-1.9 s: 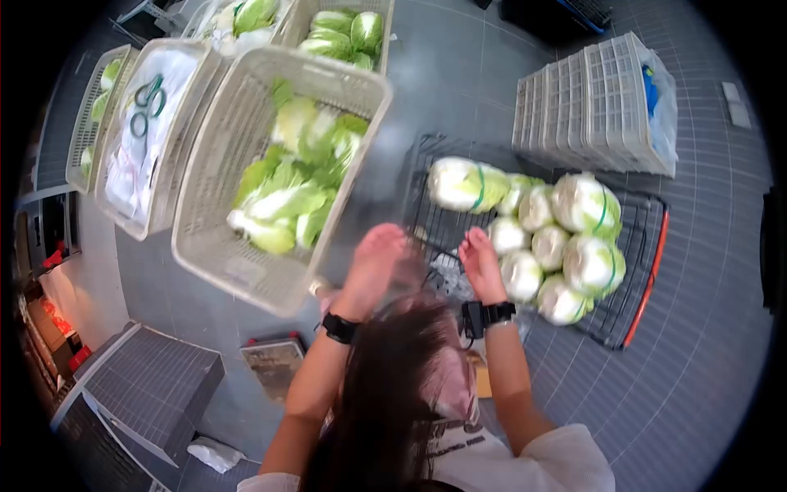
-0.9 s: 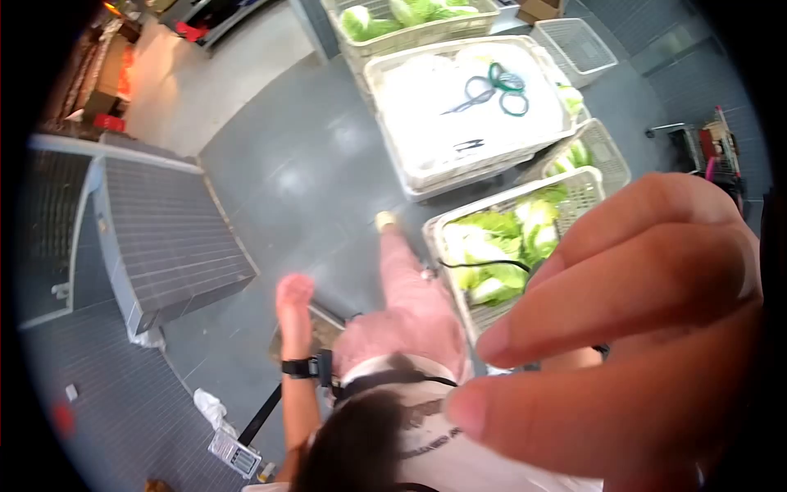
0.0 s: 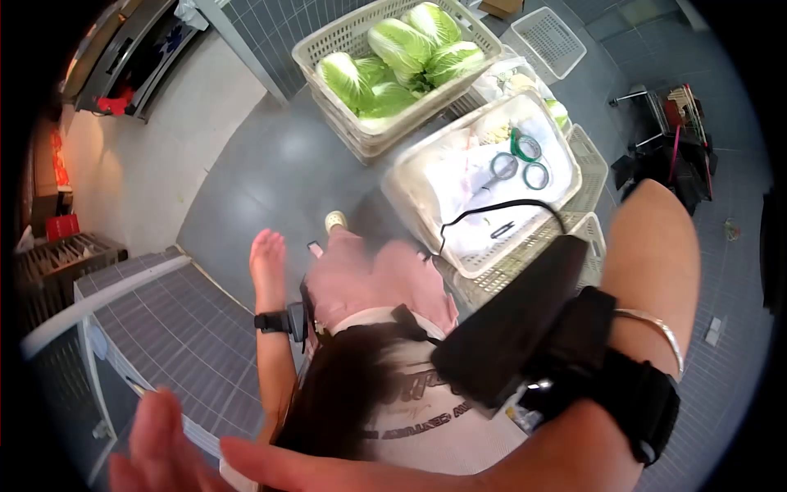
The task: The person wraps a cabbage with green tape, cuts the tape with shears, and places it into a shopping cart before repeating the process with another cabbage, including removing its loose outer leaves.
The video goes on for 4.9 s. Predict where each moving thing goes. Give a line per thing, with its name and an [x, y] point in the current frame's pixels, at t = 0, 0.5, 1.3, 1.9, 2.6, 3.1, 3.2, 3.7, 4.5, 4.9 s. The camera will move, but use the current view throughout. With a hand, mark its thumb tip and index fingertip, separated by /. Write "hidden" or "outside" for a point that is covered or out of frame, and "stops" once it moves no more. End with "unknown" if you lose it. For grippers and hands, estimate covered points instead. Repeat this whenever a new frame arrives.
large napa cabbage: [346, 81] [346, 81] [341, 80] [370, 53] [490, 147] [537, 192] [541, 201] [565, 217] [520, 190] [506, 190]
left hand: [265, 239]/[267, 229] [244, 116]/[249, 112] [333, 52]/[342, 57] [347, 31]/[363, 37] [478, 75]/[490, 92] [528, 142]/[523, 166] [534, 165]/[525, 185] [542, 197]/[551, 187] [508, 154]/[503, 163] [508, 157]/[514, 189]
right hand: [422, 386]/[403, 383] outside/[334, 2] [359, 57]/[362, 67] [388, 34]/[391, 36] [535, 201]/[515, 174] [595, 212]/[584, 217] [596, 223]/[591, 228] [569, 248]/[561, 224] [517, 227]/[566, 238] [544, 243]/[534, 227]

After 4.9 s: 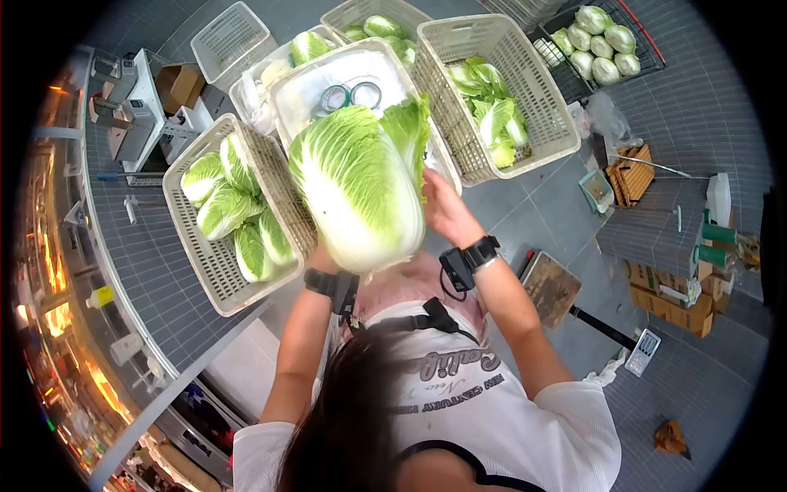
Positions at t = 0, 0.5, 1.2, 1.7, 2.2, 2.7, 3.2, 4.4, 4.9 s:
large napa cabbage: [360, 188] [377, 187] [386, 183] [352, 170] [349, 182] [335, 149] [339, 165] [420, 119] [416, 102]
loose cabbage leaf: hidden hidden hidden hidden hidden hidden hidden [413, 101] [460, 183]
left hand: [321, 200]/[358, 189] [311, 187]/[328, 184] [335, 193]/[377, 178] [295, 163]/[305, 158] [307, 156]/[347, 165] [306, 167]/[293, 146] [293, 168]/[331, 158] [383, 151]/[420, 119] [372, 136]/[404, 107]
right hand: [423, 166]/[404, 166] [420, 180]/[392, 180] [438, 180]/[420, 173] [389, 148]/[364, 163] [352, 137]/[356, 179] [355, 169]/[357, 137] [356, 168]/[377, 126] [474, 160]/[475, 148] [515, 181]/[502, 167]

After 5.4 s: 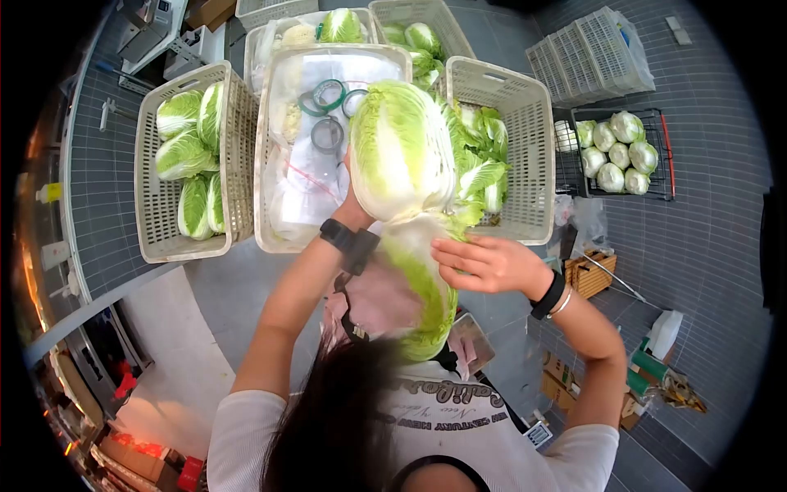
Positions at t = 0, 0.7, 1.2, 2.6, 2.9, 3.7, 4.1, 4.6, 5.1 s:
large napa cabbage: [401, 150] [462, 144] [371, 101] [384, 138] [404, 156] [386, 164] [349, 190] [361, 193] [346, 159]
loose cabbage leaf: [424, 280] [501, 286] [461, 205] hidden hidden hidden hidden hidden hidden
loose cabbage leaf: hidden hidden hidden hidden hidden hidden hidden [429, 164] [469, 257]
left hand: [363, 135]/[407, 127] [420, 128]/[458, 130] [314, 116]/[350, 97] [346, 141]/[344, 121] [320, 142]/[343, 138] [321, 171]/[354, 154] [329, 193]/[351, 177] [348, 190]/[369, 176] [318, 165]/[343, 154]
right hand: [462, 265]/[453, 266] [527, 262]/[515, 264] [438, 181]/[444, 181] [422, 154]/[412, 142] [454, 156]/[412, 158] [423, 186]/[436, 135] [398, 191]/[412, 149] [451, 164]/[448, 139] [447, 200]/[431, 232]

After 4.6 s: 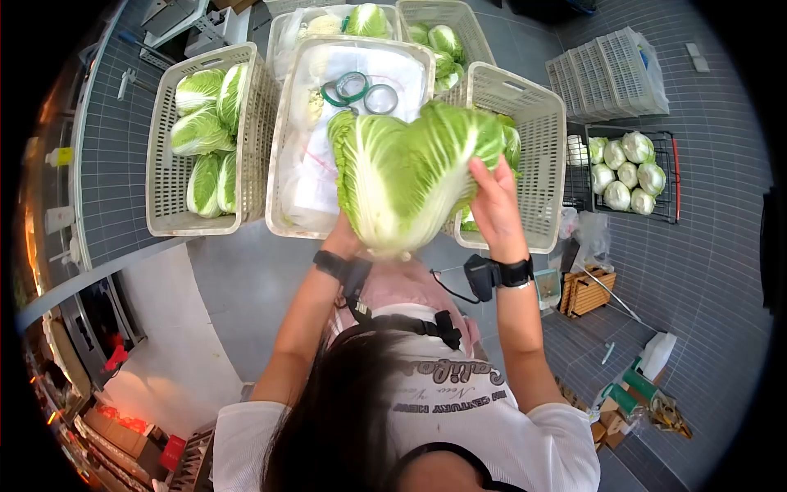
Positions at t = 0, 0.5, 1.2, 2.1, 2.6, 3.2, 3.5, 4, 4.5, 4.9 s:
large napa cabbage: [381, 182] [369, 149] hidden hidden [400, 155] [377, 143] [383, 144] [407, 162] [425, 165] [411, 155]
loose cabbage leaf: [453, 160] [482, 253] [478, 259] [465, 279] [460, 269] hidden hidden hidden hidden hidden
left hand: [370, 178]/[391, 167] [342, 152]/[366, 143] unknown
right hand: [474, 162]/[472, 138] [465, 197]/[447, 225] [411, 221]/[403, 223] [429, 231]/[416, 221] [424, 229]/[415, 214] [456, 210]/[465, 185] [408, 225]/[410, 211] [422, 245]/[427, 238] [446, 251]/[447, 247] [457, 255]/[460, 247]

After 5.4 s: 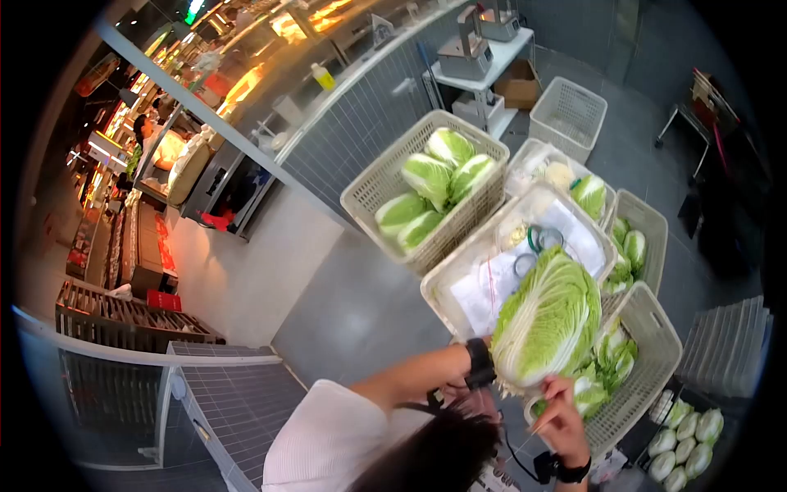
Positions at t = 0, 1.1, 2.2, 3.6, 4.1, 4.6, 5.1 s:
large napa cabbage: [547, 320] [542, 314] [529, 318] [501, 308] [507, 310] [509, 315] [499, 317]
loose cabbage leaf: hidden hidden hidden [531, 320] [550, 355] hidden hidden
left hand: [533, 326]/[549, 332] [518, 301]/[541, 317] [498, 266]/[508, 257] [477, 276]/[504, 299] [488, 274]/[511, 297] [503, 280]/[523, 301] [485, 286]/[501, 303]
right hand: [534, 428]/[543, 427] [569, 361]/[576, 344] [541, 357]/[525, 330] [523, 329]/[527, 318] [521, 381]/[547, 360] [530, 318]/[533, 318] [517, 329]/[506, 323]

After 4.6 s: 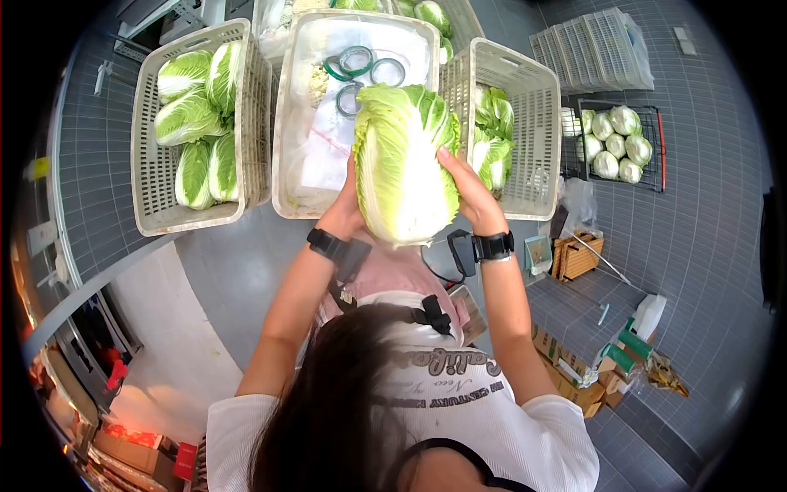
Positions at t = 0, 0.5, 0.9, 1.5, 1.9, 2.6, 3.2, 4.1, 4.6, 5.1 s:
large napa cabbage: [405, 165] [391, 173] [384, 175] [392, 143] [403, 121] [369, 122] [371, 133] stops
green tape roll: [349, 101] [349, 101] [349, 101] [349, 101] [349, 101] [349, 101] [359, 94] [402, 176] [479, 176] [487, 165]
left hand: [366, 138]/[404, 138] [349, 159]/[378, 159] [325, 160]/[351, 163] [364, 142]/[373, 144] [390, 132]/[374, 107] [334, 108]/[333, 102] [360, 95]/[362, 87] [373, 195]/[381, 193] [457, 202]/[461, 173] [501, 205]/[476, 141]
right hand: [436, 151]/[427, 145] [424, 169]/[400, 170] [424, 172]/[396, 165] [422, 136]/[393, 141] [425, 126]/[404, 129] [382, 155]/[393, 131] [410, 138]/[412, 133] [435, 174]/[426, 150] [535, 203]/[529, 163] [501, 212]/[507, 192]

